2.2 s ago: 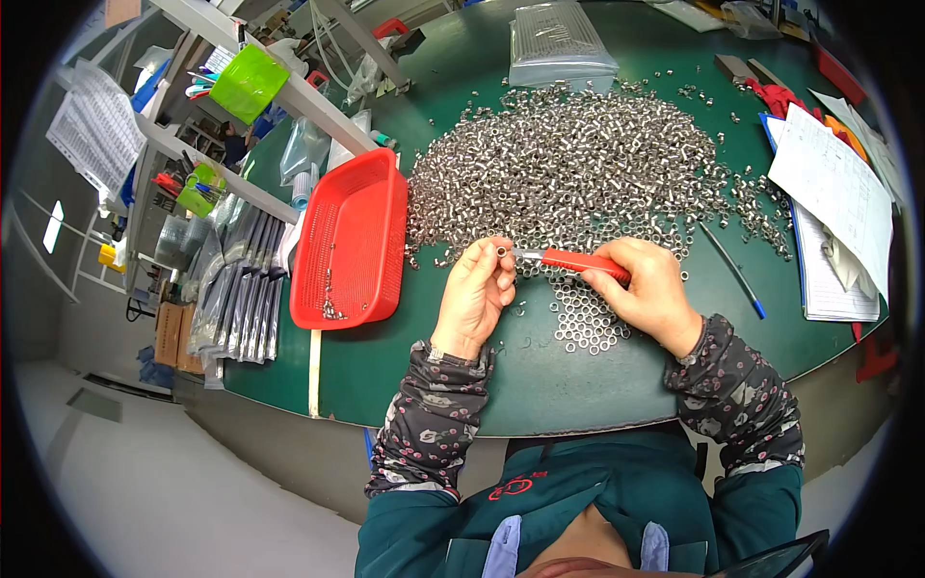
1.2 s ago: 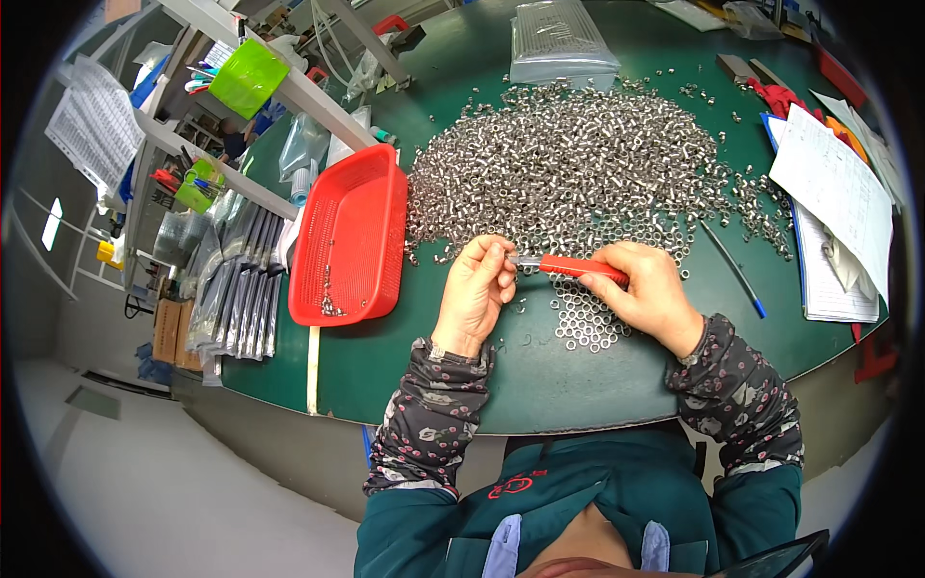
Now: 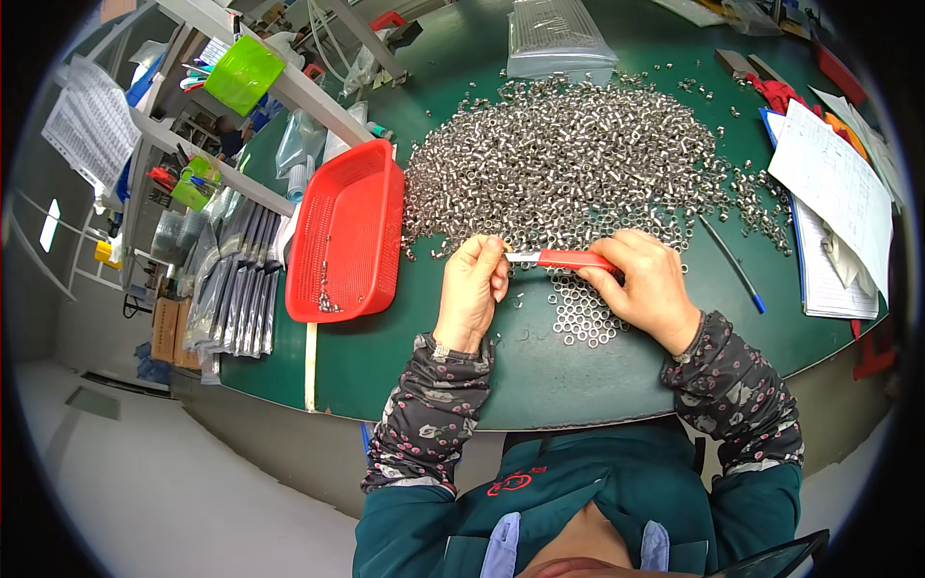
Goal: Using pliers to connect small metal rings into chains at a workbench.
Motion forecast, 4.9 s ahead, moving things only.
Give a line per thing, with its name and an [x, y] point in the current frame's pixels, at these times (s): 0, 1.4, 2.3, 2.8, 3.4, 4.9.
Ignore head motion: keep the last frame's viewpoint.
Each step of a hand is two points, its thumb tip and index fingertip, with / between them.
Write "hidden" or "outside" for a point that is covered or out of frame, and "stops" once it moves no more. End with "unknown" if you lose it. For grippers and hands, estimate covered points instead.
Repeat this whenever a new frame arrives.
red utility knife: [569, 260] [569, 267] [577, 254] [571, 257] [569, 260] [588, 224]
small metal ring: [504, 251] [511, 272] [509, 255] [505, 247] [509, 252] hidden
left hand: [489, 235]/[504, 248] [509, 252]/[501, 276] [500, 243]/[511, 257] [491, 241]/[498, 237] [494, 241]/[506, 243] [522, 263]/[522, 261]
right hand: [589, 272]/[600, 257] [593, 279]/[600, 257] [602, 267]/[608, 242] [588, 274]/[599, 258] [586, 273]/[597, 262] [609, 244]/[620, 228]

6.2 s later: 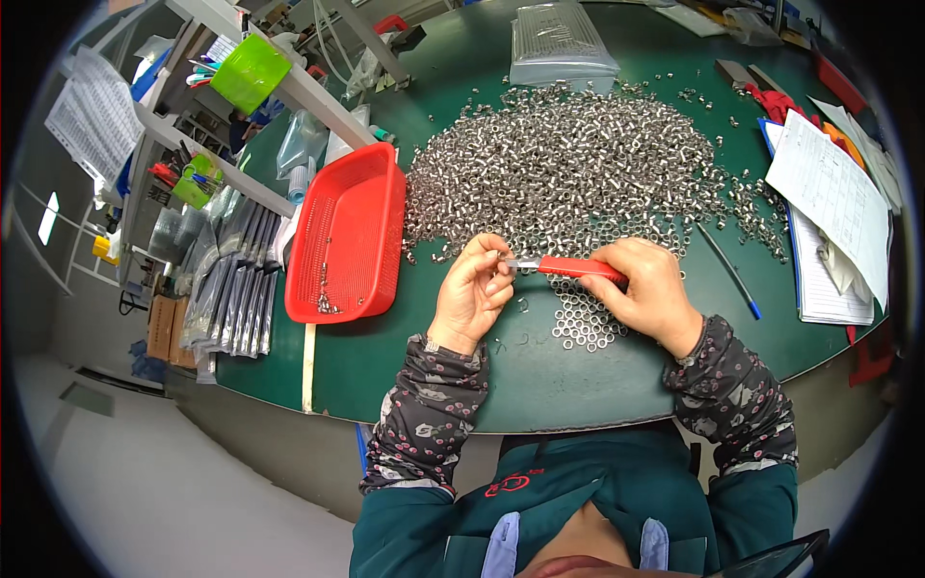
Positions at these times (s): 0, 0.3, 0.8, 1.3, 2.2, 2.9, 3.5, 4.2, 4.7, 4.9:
small metal ring: [504, 259] [508, 257] [508, 255] [510, 256] [508, 261] [512, 281] [521, 293] [508, 255] stops
left hand: [491, 254]/[498, 247] [494, 251]/[505, 247] [495, 246]/[507, 249] [498, 246]/[504, 255] [499, 246]/[506, 263] [510, 271]/[501, 288] [521, 284]/[517, 296] [495, 253]/[501, 245] stops

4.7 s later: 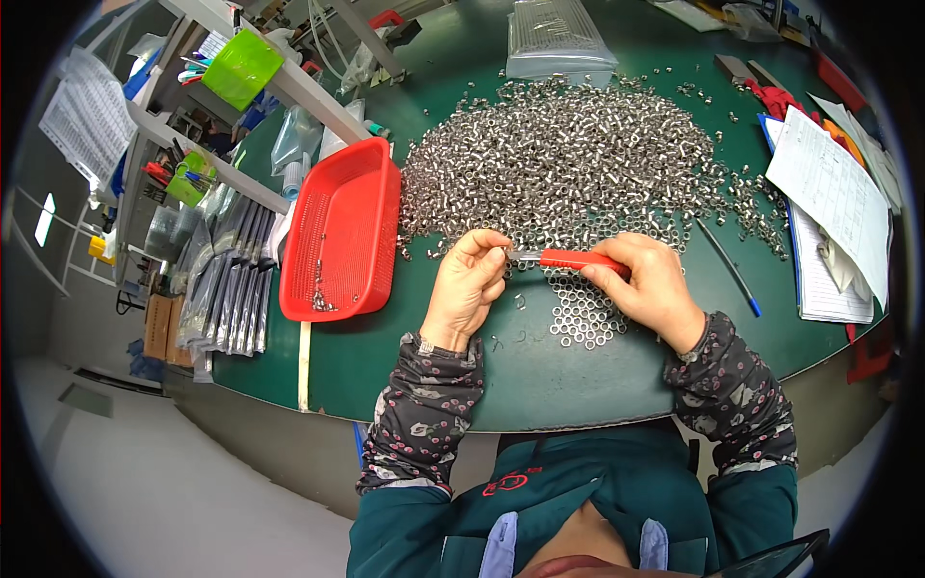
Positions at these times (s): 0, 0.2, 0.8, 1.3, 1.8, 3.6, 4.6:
red utility knife: [571, 259] [572, 257] [575, 253] [569, 263] [566, 279] hidden [579, 241]
small metal ring: [507, 251] [507, 252] [509, 252] [487, 238] [481, 239] [479, 243] [549, 282]
left hand: [497, 253]/[502, 243] [496, 252]/[502, 244] [498, 251]/[508, 245] [472, 231]/[488, 239] [465, 230]/[484, 239] [465, 234]/[484, 234] [547, 290]/[543, 277]
right hand: [587, 271]/[598, 263] [590, 270]/[600, 256] [597, 265]/[604, 243] [594, 274]/[600, 252] [591, 293]/[594, 274] unknown

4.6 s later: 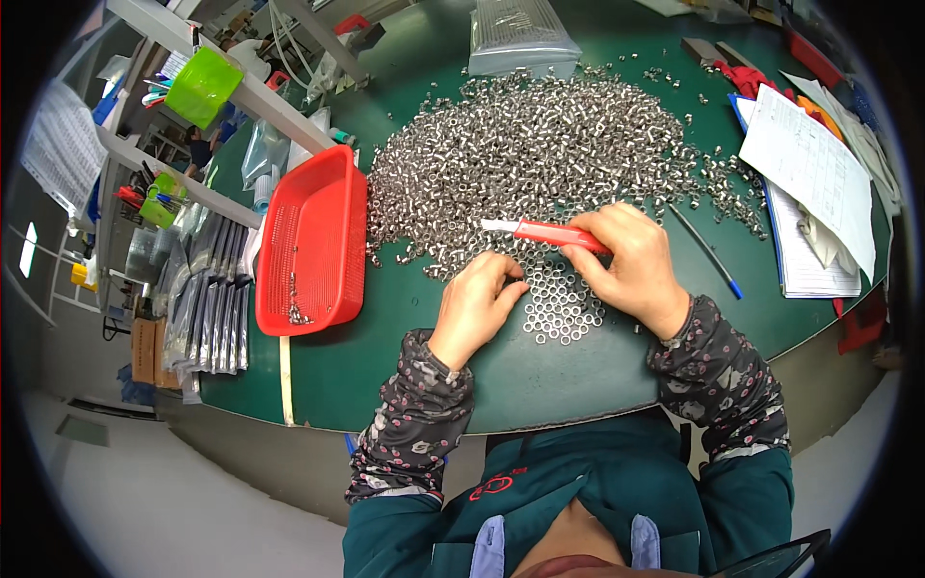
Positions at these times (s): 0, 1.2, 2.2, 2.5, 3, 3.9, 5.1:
red utility knife: [548, 234] [537, 253] [537, 252] [537, 254] [537, 255] [537, 269] [544, 253]
small metal ring: hidden [470, 243] [471, 245] [470, 246] [471, 250] [481, 277] [471, 251]
left hand: [520, 286]/[515, 273] [456, 240]/[469, 234] [456, 237]/[472, 240] [456, 237]/[471, 244] [459, 236]/[469, 251] [480, 266]/[477, 281] [458, 244]/[469, 242]
right hand: [572, 248]/[580, 229] [558, 268]/[565, 252] [559, 266]/[566, 247] [557, 266]/[566, 249] [562, 267]/[566, 246] [566, 276]/[566, 253] [570, 264]/[571, 241]

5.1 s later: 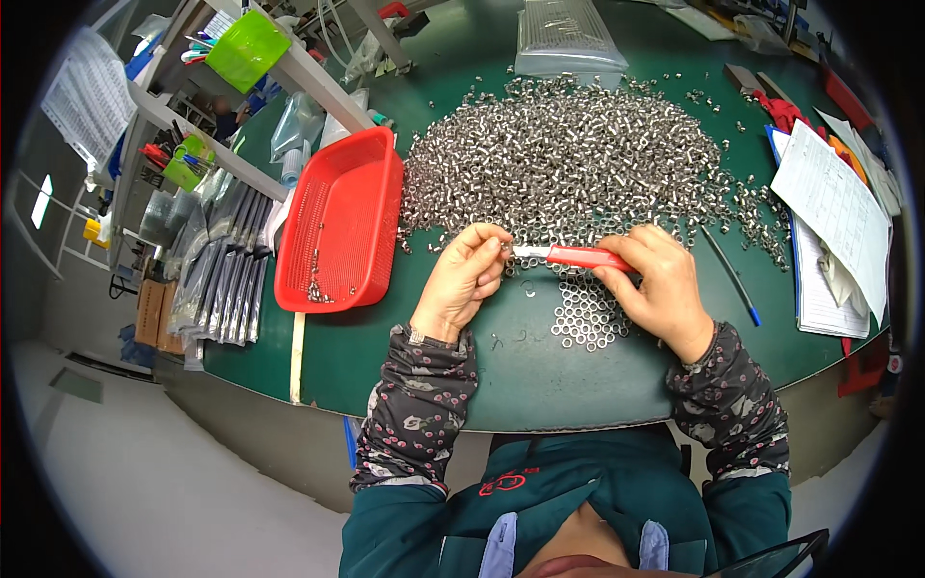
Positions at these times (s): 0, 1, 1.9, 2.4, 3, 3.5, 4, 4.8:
red utility knife: [580, 257] [572, 261] [576, 255] [574, 257] [575, 256] [558, 301] [564, 285] [567, 275]
small metal ring: [506, 247] [510, 249] [511, 248] [510, 247] [500, 242] [482, 232] [491, 233] [494, 233]
left hand: [494, 239]/[505, 238] [501, 240]/[509, 238] [502, 241]/[512, 239] [500, 239]/[511, 244] [488, 228]/[501, 253] [471, 222]/[487, 248] [477, 225]/[496, 228] [483, 232]/[497, 225]
right hand: [603, 271]/[608, 249] [591, 273]/[594, 261] [597, 270]/[605, 251] [597, 270]/[604, 252] [602, 267]/[608, 246] [589, 309]/[589, 289] [591, 301]/[589, 275] [587, 298]/[592, 276]

